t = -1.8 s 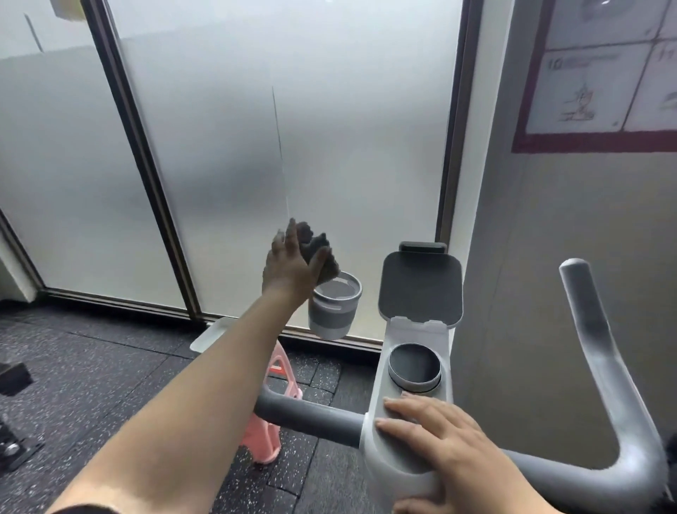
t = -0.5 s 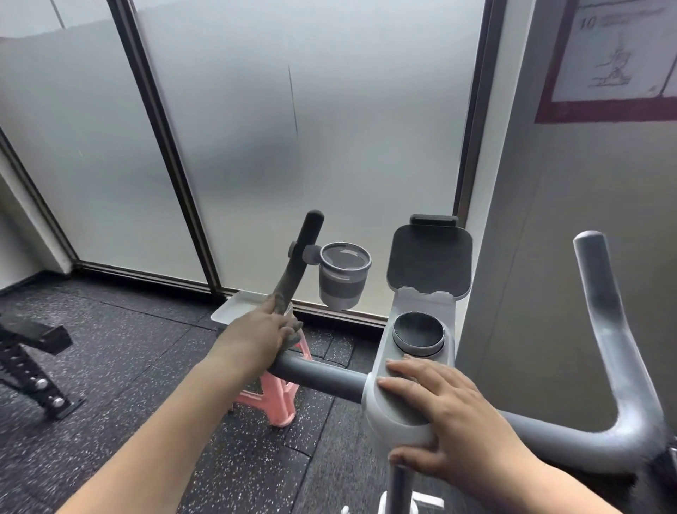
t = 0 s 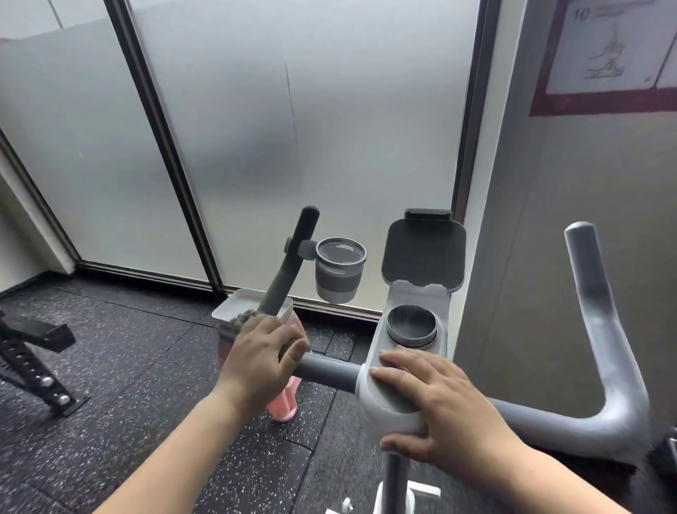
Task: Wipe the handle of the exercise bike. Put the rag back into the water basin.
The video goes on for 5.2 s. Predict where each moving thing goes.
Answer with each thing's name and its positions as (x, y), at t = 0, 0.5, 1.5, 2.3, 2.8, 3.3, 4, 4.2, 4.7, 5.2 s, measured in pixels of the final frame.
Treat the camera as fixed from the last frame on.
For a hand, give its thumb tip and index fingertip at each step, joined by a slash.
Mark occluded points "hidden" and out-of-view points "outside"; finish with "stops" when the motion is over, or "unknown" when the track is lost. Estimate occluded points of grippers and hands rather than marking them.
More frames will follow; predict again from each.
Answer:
gray rag: (243, 324) (337, 363) (324, 349) (387, 403) (499, 437) (543, 443) outside outside outside hidden
left hand: (308, 336)/(304, 343) (353, 378)/(352, 337) (338, 341)/(337, 352) (491, 405)/(469, 389) (624, 437)/(581, 415) (628, 392)/(597, 383) (638, 389)/(659, 402) (626, 425)/(676, 466) outside unknown
right hand: (378, 450)/(367, 366) (378, 450)/(367, 366) (378, 455)/(381, 339) (576, 361)/(545, 327) (666, 382)/(629, 338) outside/(668, 351) outside outside outside unknown

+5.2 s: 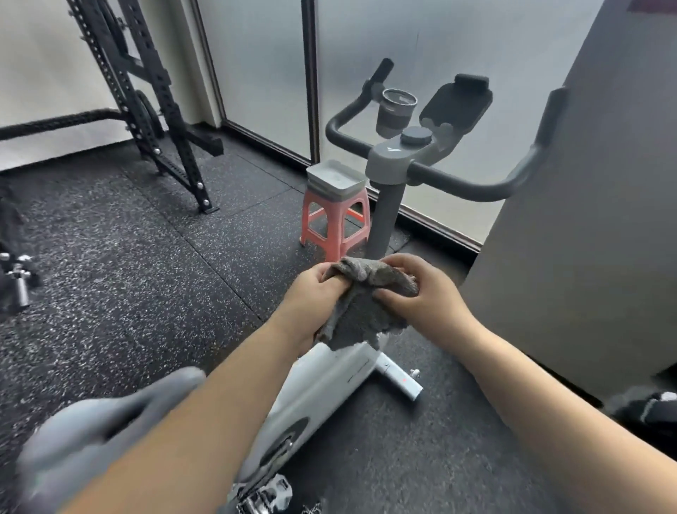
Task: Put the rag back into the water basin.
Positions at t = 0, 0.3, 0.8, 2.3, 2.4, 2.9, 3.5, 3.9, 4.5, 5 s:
gray rag: (362, 300) (263, 382) outside outside outside outside (71, 115) (144, 106) (236, 93) (289, 92)
left hand: (349, 273)/(358, 270) (254, 343)/(259, 346) outside outside outside outside (73, 124)/(82, 121) (152, 97)/(161, 94) (238, 84)/(240, 89) (285, 94)/(295, 88)
right hand: (373, 292)/(376, 266) (285, 340)/(286, 337) outside outside outside outside (95, 110)/(87, 123) (151, 109)/(159, 107) (238, 96)/(259, 87) (295, 98)/(301, 89)

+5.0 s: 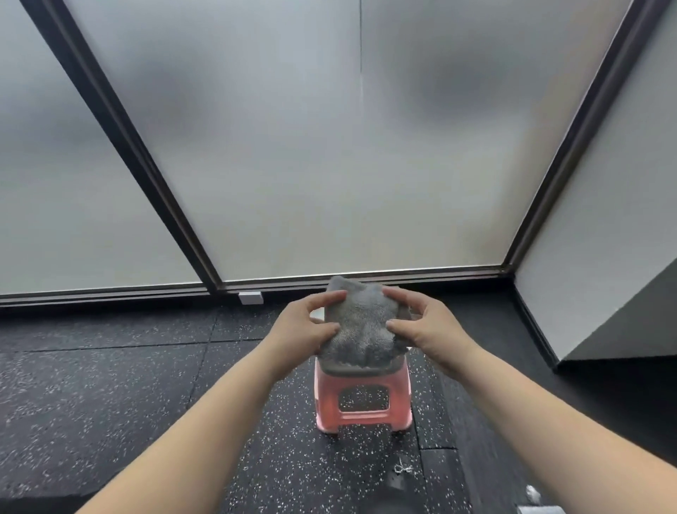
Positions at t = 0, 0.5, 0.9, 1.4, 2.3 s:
gray rag: (361, 323) (376, 263) (360, 288) (357, 311) (357, 318)
left hand: (337, 329)/(346, 294) (360, 272)/(367, 248) (349, 287)/(354, 272) (351, 337)/(364, 327) (349, 317)/(342, 302)
right hand: (385, 326)/(380, 292) (404, 272)/(402, 255) (393, 289)/(391, 280) (403, 315)/(399, 305) (409, 326)/(405, 310)

